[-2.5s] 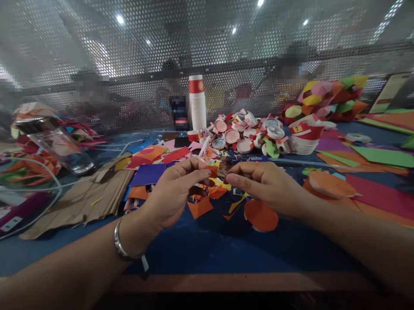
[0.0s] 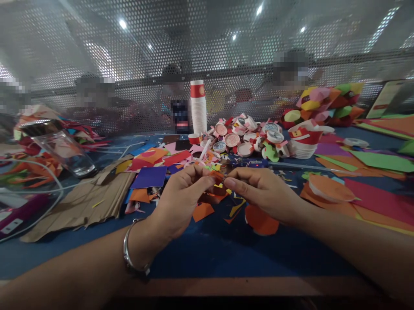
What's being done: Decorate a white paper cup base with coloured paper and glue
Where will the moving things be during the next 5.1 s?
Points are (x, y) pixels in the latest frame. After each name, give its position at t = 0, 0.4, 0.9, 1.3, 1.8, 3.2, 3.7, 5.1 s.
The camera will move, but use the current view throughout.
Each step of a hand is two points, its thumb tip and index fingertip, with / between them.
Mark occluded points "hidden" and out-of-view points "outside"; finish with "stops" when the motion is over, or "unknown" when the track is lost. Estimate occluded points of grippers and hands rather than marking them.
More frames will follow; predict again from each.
left hand: (220, 177)/(213, 180) (222, 178)/(215, 183) (220, 179)/(215, 184) (222, 180)/(216, 185) (221, 180)/(216, 182) (215, 170)/(211, 174) (215, 171)/(211, 176) (212, 171)/(209, 175)
right hand: (220, 184)/(225, 194) (221, 184)/(228, 198) (222, 181)/(238, 200) (223, 181)/(243, 198) (221, 181)/(229, 188) (225, 179)/(230, 193) (225, 182)/(234, 196) (226, 180)/(237, 197)

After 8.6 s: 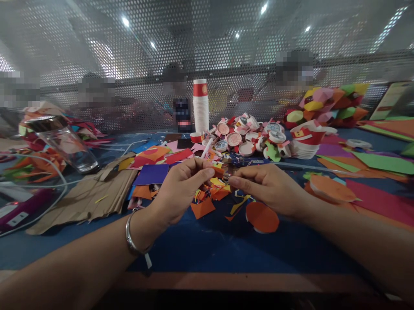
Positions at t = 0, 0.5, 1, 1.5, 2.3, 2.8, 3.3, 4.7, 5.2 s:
small metal snips: (234, 178) (233, 178) (232, 179) (233, 179) (232, 179) (233, 179) (232, 177) (242, 169) (242, 169)
small folded orange paper square: (217, 171) (216, 170) (215, 170) (217, 171) (217, 171) (218, 172) (217, 172) (213, 218) (208, 225)
left hand: (217, 169)/(213, 173) (216, 168)/(213, 173) (214, 167)/(210, 172) (217, 168)/(212, 173) (217, 169)/(213, 174) (217, 169)/(212, 174) (216, 168)/(212, 174) (208, 212)/(211, 214) (215, 194)/(217, 187)
right hand: (227, 180)/(240, 196) (227, 180)/(241, 196) (226, 181)/(237, 195) (225, 182)/(240, 196) (226, 182)/(241, 196) (225, 183)/(239, 196) (225, 181)/(237, 196) (235, 175)/(250, 176) (237, 175)/(245, 174)

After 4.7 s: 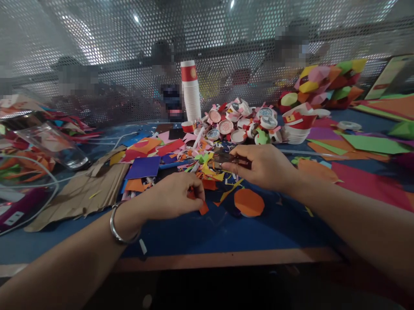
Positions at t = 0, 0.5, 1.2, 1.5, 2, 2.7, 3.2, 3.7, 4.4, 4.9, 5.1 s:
small metal snips: (230, 159) (231, 159) (231, 161) (232, 161) (231, 162) (230, 160) (232, 159) (238, 153) (232, 175) (230, 159) (228, 156)
larger angular orange paper scrap: (192, 195) (192, 195) (192, 195) (192, 195) (194, 197) (206, 166) (210, 167) (212, 164) (208, 172) (212, 168) (211, 166)
left hand: (198, 202)/(201, 203) (205, 185)/(207, 178) (191, 181)/(193, 180) (189, 180)/(192, 180) (187, 198)/(196, 193) (209, 165)/(199, 165) (217, 166)/(204, 164) (204, 167)/(203, 161) (204, 171)/(208, 170) (203, 171)/(211, 171) (205, 167)/(208, 159)
right hand: (223, 166)/(238, 166) (225, 165)/(234, 164) (223, 165)/(232, 168) (225, 165)/(233, 168) (224, 167)/(234, 168) (217, 167)/(224, 171) (218, 163)/(224, 169) (225, 156)/(228, 162) (227, 178)/(222, 175) (216, 166)/(221, 167) (215, 167)/(222, 167)

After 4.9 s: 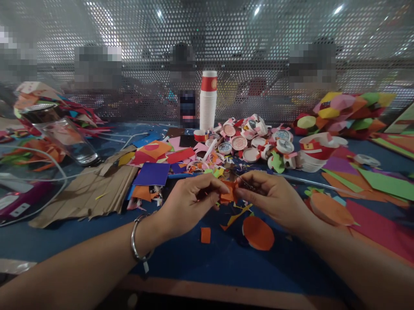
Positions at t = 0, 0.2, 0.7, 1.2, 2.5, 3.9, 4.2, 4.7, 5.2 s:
small metal snips: (248, 186) (247, 182) (247, 184) (249, 184) (253, 184) (261, 175) (255, 174) stops
larger angular orange paper scrap: (228, 192) (227, 190) (227, 189) (228, 192) (228, 196) (237, 181) (235, 186) (236, 188) (231, 193)
left hand: (218, 194)/(227, 195) (220, 190)/(225, 182) (222, 180)/(217, 179) (228, 191)/(219, 185) (230, 194)/(221, 200) (223, 186)/(223, 175) (227, 187)/(226, 175) (230, 186)/(233, 185) (235, 200)/(235, 190)
right hand: (233, 192)/(236, 190) (232, 193)/(237, 191) (233, 192)/(237, 197) (236, 191)/(237, 192) (237, 188)/(237, 189) (243, 177)/(251, 185) (239, 182)/(244, 184) (237, 184)/(245, 182) (234, 188)/(240, 179)

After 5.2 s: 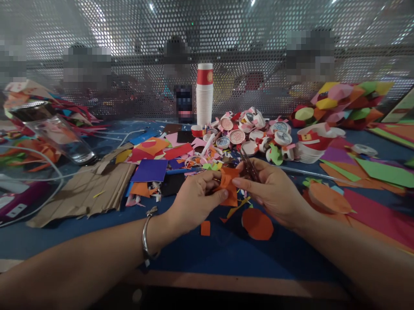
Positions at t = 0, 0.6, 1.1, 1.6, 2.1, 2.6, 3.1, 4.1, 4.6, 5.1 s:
small metal snips: (250, 167) (248, 172) (246, 173) (245, 173) (244, 177) (240, 189) (243, 185) (245, 179) (245, 177) (235, 183)
larger angular orange paper scrap: (228, 186) (226, 195) (227, 190) (229, 200) (228, 202) (221, 192) (221, 185) (222, 184) (225, 187) (215, 181)
left hand: (233, 192)/(232, 183) (234, 194)/(227, 175) (227, 202)/(230, 177) (233, 194)/(226, 181) (231, 189)/(226, 197) (225, 180)/(219, 187) (230, 182)/(225, 189) (231, 186)/(229, 185) (232, 187)/(227, 187) (221, 179)/(214, 182)
right hand: (231, 181)/(237, 171) (229, 184)/(234, 174) (230, 189)/(235, 180) (230, 187)/(233, 182) (229, 188)/(233, 183) (230, 197)/(227, 191) (225, 195)/(232, 191) (228, 190)/(233, 181) (229, 185)/(234, 184) (234, 175)/(237, 192)

